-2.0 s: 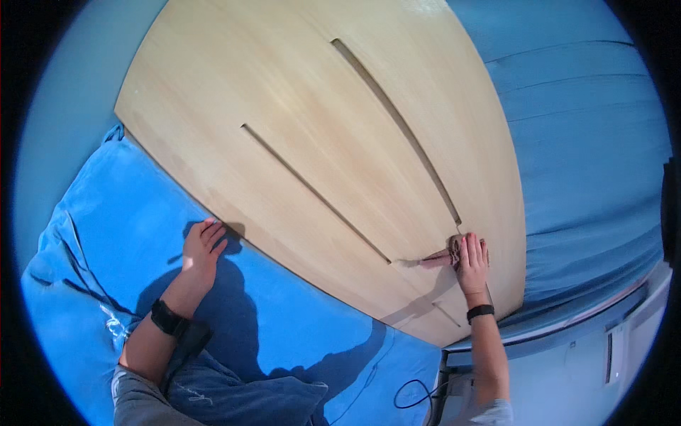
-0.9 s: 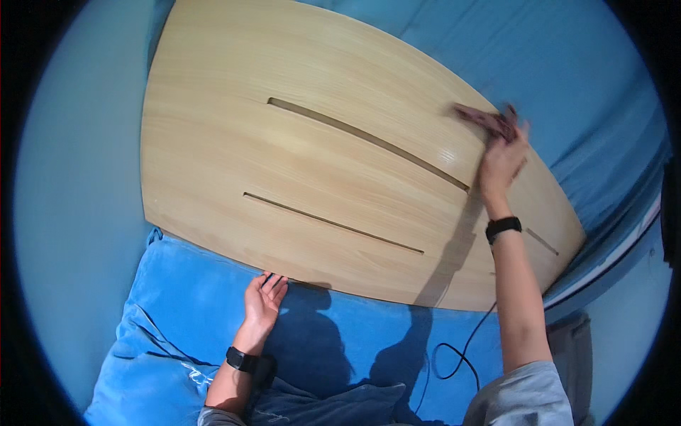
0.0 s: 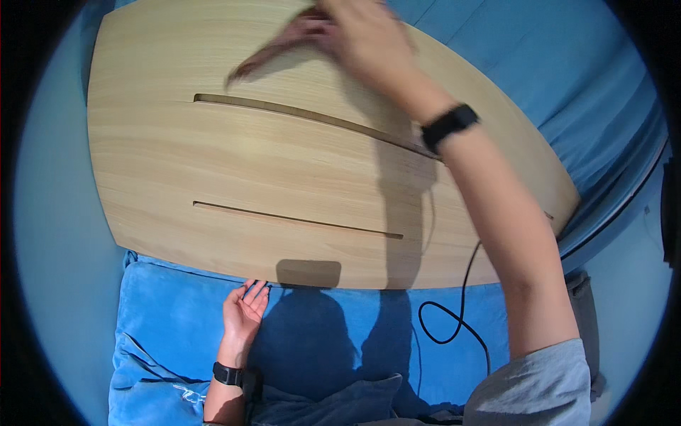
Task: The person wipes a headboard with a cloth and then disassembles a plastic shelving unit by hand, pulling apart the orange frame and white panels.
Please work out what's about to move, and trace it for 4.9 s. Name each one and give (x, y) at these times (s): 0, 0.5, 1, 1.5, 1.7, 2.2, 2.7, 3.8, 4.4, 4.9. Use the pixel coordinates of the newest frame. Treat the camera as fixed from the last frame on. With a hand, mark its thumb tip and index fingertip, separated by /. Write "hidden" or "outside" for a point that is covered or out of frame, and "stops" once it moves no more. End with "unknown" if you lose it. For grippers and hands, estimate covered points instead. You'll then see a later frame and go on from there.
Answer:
brownish-pink cleaning cloth: (296, 34) (513, 128) (461, 123) (423, 196) (412, 200) (405, 219) (516, 154) (442, 206) (465, 215) (452, 276)
left hand: (241, 289)/(251, 281) (244, 287)/(253, 280) (243, 288)/(252, 282) (244, 287)/(252, 281) (233, 287)/(236, 284) (279, 331)/(261, 316) (283, 334)/(264, 317) (286, 332)/(267, 315) (280, 333)/(263, 315) (275, 333)/(259, 316)
right hand: (329, 34)/outside (512, 125)/(530, 117) (474, 123)/(488, 91) (408, 229)/(414, 191) (404, 237)/(409, 196) (401, 237)/(397, 208) (520, 159)/(539, 146) (451, 214)/(446, 194) (468, 222)/(467, 206) (455, 283)/(452, 272)

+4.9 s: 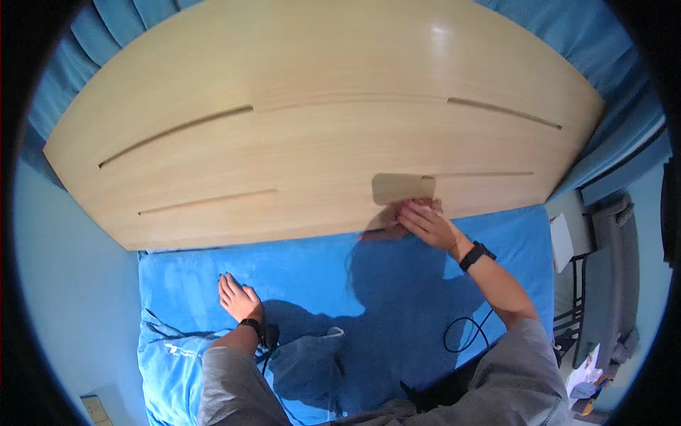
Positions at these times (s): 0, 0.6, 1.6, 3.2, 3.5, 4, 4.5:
brownish-pink cleaning cloth: (402, 216) (465, 61) (502, 76) (510, 185) (562, 302) (561, 409) outside
left hand: (243, 288)/(226, 276) (236, 287)/(220, 275) (319, 275)/(299, 270) (332, 272)/(309, 267) (320, 262)/(302, 258) (448, 311)/(440, 293) outside/(556, 418)
right hand: (411, 225)/(398, 213) (475, 58)/(484, 21) (510, 78)/(525, 46) (520, 181)/(525, 174) (576, 308)/(568, 290) (566, 408)/(579, 405) outside

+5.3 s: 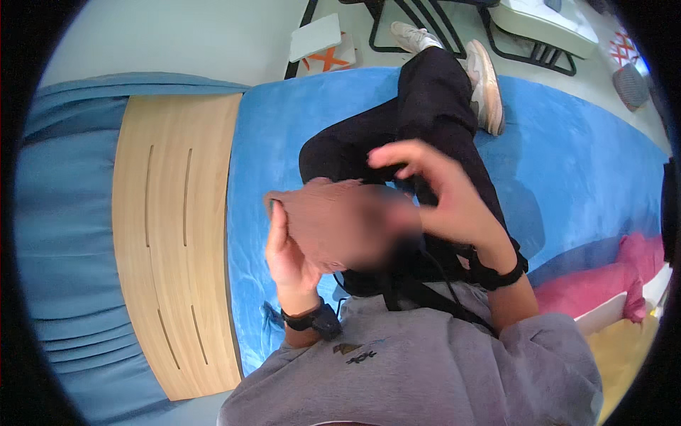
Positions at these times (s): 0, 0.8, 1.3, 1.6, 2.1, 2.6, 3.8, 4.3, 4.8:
brownish-pink cleaning cloth: (330, 224) (274, 223) (180, 288) (154, 251) (171, 250) (178, 252) (179, 225) (182, 178) (183, 158)
left hand: (265, 207)/(302, 183) (238, 261)/(247, 241) (165, 290)/(163, 290) (155, 250)/(147, 254) (153, 251)/(147, 252) (153, 249)/(150, 249) (150, 221)/(143, 225) (155, 170)/(147, 169) (159, 152)/(153, 149)
right hand: (396, 218)/(393, 161) (254, 270)/(240, 244) (278, 183)/(288, 187) (287, 181)/(294, 183) (286, 185)/(293, 186) (285, 186)/(293, 186) stops

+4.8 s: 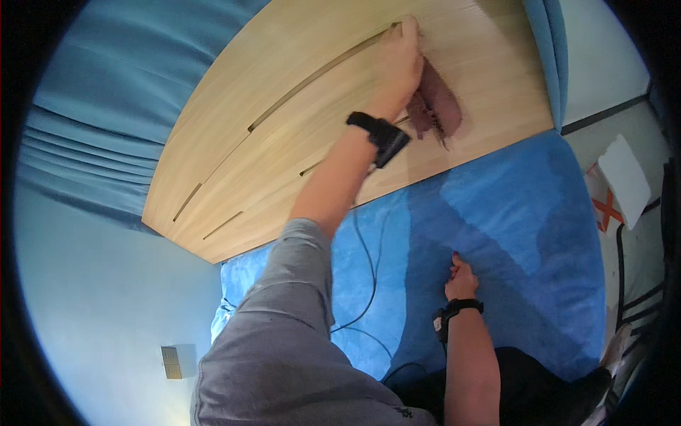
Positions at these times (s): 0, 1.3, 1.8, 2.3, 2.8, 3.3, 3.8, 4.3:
brownish-pink cleaning cloth: (434, 101) (342, 205) (340, 206) (342, 204) (424, 153) (367, 187) (381, 244) (378, 252)
left hand: (412, 42)/(409, 27) (315, 180)/(306, 174) (311, 177)/(307, 173) (311, 168)/(299, 175) (449, 110)/(443, 105) (328, 169)/(326, 163) (391, 277)/(386, 274) (397, 288)/(393, 283)
right hand: (454, 258)/(458, 266) (457, 252)/(460, 266) (456, 255)/(459, 264) (453, 256)/(456, 267) (455, 255)/(457, 264) (452, 255)/(453, 264) (450, 247)/(453, 260) (621, 218)/(628, 194)

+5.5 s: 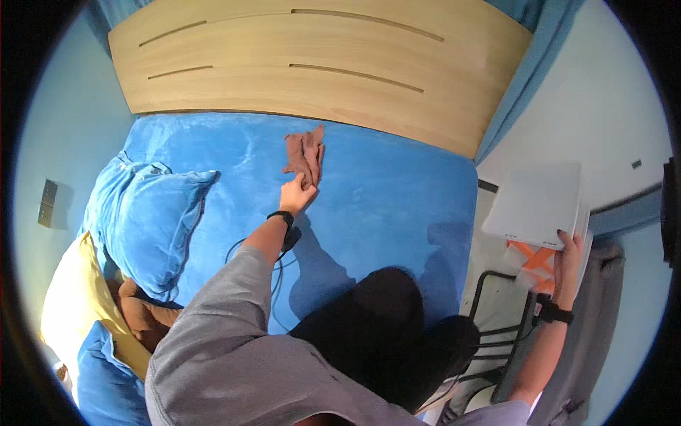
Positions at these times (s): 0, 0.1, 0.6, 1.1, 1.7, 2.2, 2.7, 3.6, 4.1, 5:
brownish-pink cleaning cloth: (305, 154) (306, 159) (222, 279) (233, 327) (212, 305) (240, 365) (336, 360) (279, 260) outside (348, 163)
white and orange plastic shelving unit: (537, 218) (534, 217) (449, 323) (386, 333) (348, 305) (407, 337) (470, 353) (482, 372) (495, 370) (478, 381)
left hand: (312, 187)/(302, 183) (302, 186)/(297, 183) (205, 296)/(192, 291) (186, 392)/(235, 322) (194, 310)/(207, 274) (275, 399)/(297, 350) (369, 396)/(415, 347) (290, 257)/(296, 239) outside (351, 334)/(395, 320)
right hand: (561, 235)/(561, 225) (553, 256)/(554, 248) (424, 411)/(434, 412) outside/(357, 424) (392, 389)/(396, 392) (451, 400)/(454, 388) unknown

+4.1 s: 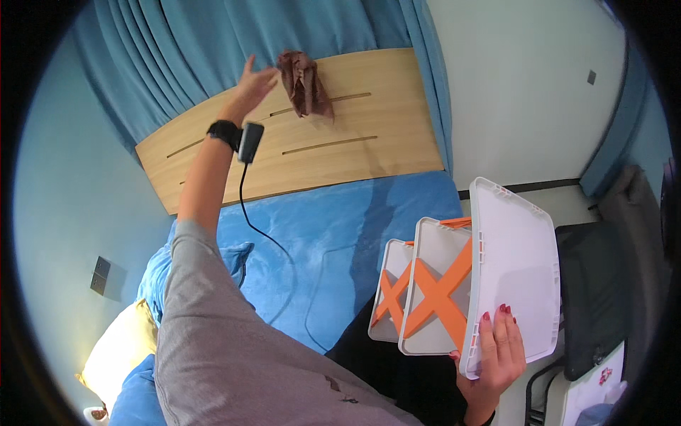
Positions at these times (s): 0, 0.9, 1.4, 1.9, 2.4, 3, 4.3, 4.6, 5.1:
brownish-pink cleaning cloth: (304, 85) (333, 202) (333, 202) (333, 202) (333, 202) (333, 202) (333, 202) (333, 202) hidden
white and orange plastic shelving unit: (466, 279) (452, 294) (360, 293) (363, 286) (368, 303) (355, 309) (355, 328) (353, 330) (330, 322)
left hand: (275, 75)/(268, 66) (346, 294)/(364, 263) (270, 281)/(285, 263) (284, 305)/(300, 279) (381, 367)/(369, 370) (370, 365)/(352, 375) (333, 409)/(347, 391) (331, 408)/(338, 394) (303, 402)/(306, 393)
right hand: (451, 349)/(488, 319) (534, 363)/(557, 345) (425, 374)/(431, 352) (355, 380)/(380, 381) (339, 405)/(361, 407) (356, 424)/(359, 418) (375, 399)/(396, 389) (406, 365)/(435, 312) (347, 381)/(373, 286)

